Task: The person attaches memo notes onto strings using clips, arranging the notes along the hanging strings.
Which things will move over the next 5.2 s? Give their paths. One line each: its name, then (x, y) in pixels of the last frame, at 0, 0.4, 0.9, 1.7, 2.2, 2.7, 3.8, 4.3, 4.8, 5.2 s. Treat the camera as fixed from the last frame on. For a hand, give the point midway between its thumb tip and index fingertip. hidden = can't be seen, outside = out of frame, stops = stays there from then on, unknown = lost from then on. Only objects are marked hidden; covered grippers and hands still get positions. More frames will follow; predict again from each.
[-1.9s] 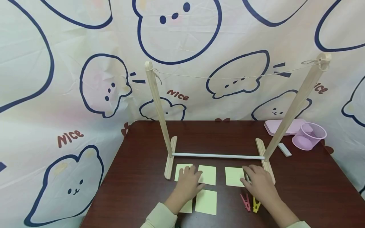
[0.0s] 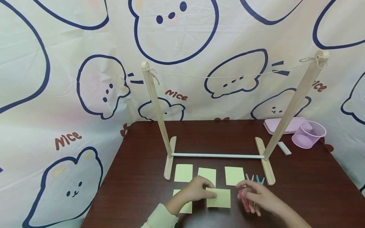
pale yellow memo note: (218, 198) (216, 168) (224, 116) (227, 94) stops
pale yellow memo note: (185, 206) (185, 206) (185, 206) (185, 206) (185, 206) (185, 206) (189, 194) (194, 186) (194, 160) (196, 134)
red clothespin: (245, 201) (241, 169) (243, 89) (230, 75) stops
yellow clothespin: (256, 205) (256, 205) (256, 205) (256, 205) (256, 205) (256, 205) (257, 203) (245, 197) (234, 172) (217, 117)
left hand: (212, 194) (211, 160) (217, 112) (222, 87) (203, 104) (182, 179) (179, 186) (183, 178) (183, 153) (184, 127)
right hand: (235, 191) (236, 160) (238, 81) (226, 64) (243, 96) (247, 190) (247, 194) (238, 189) (228, 167) (213, 115)

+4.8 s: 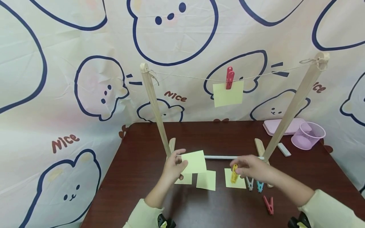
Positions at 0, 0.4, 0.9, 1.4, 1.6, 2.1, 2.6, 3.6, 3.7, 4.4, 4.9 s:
pale yellow memo note: (193, 162) (195, 136) (193, 100) (196, 95) stops
pale yellow memo note: (185, 178) (185, 178) (185, 178) (185, 178) (185, 178) (185, 178) (185, 178) (187, 177) (187, 177) (174, 152) (167, 121)
yellow clothespin: (234, 174) (217, 119) (201, 73) (199, 77) stops
light blue clothespin: (260, 186) (260, 186) (260, 186) (260, 186) (260, 186) (260, 186) (260, 186) (258, 185) (259, 185) (267, 173) (233, 152)
left hand: (183, 155) (184, 128) (180, 93) (183, 86) (183, 86) (173, 101) (177, 156) (181, 178) (181, 177) (166, 152) (158, 124)
right hand: (228, 168) (213, 116) (195, 64) (193, 69) (192, 72) (209, 80) (240, 154) (253, 189) (255, 186) (255, 167) (222, 156)

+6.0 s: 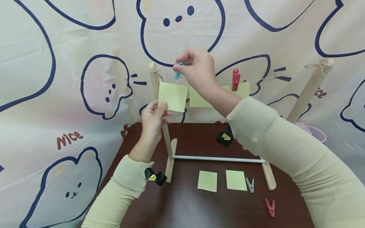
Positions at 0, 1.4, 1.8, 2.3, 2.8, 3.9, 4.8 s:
pale yellow memo note: (208, 181) (208, 181) (208, 181) (208, 181) (209, 182) (233, 144) (258, 103)
red clothespin: (270, 208) (270, 208) (270, 208) (270, 208) (273, 210) (274, 154) (268, 70)
left hand: (162, 100) (182, 140) (192, 170) (197, 174) (200, 178) (223, 140) (245, 104)
right hand: (171, 65) (226, 95) (246, 149) (254, 192) (261, 196) (263, 153) (263, 61)

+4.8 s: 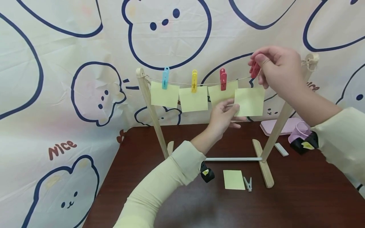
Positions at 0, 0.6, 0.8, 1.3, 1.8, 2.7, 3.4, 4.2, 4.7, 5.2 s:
pale yellow memo note: (249, 102) (251, 96) (250, 97) (254, 94) stops
pale yellow memo note: (234, 180) (234, 180) (234, 180) (234, 180) (234, 180) (235, 180) (238, 179) (268, 123) (280, 104) hidden
red clothespin: (255, 68) (251, 75) stops
gray clothespin: (248, 184) (248, 184) (248, 184) (248, 184) (248, 184) hidden (261, 186) (294, 114) (294, 63) hidden
left hand: (235, 103) (237, 97) (237, 97) (230, 129) (215, 159) (225, 177) (226, 169) (252, 121) (262, 105) unknown
right hand: (248, 60) (242, 66) (243, 63) (263, 92) (247, 158) (242, 175) (253, 178) (291, 107) (287, 51) unknown

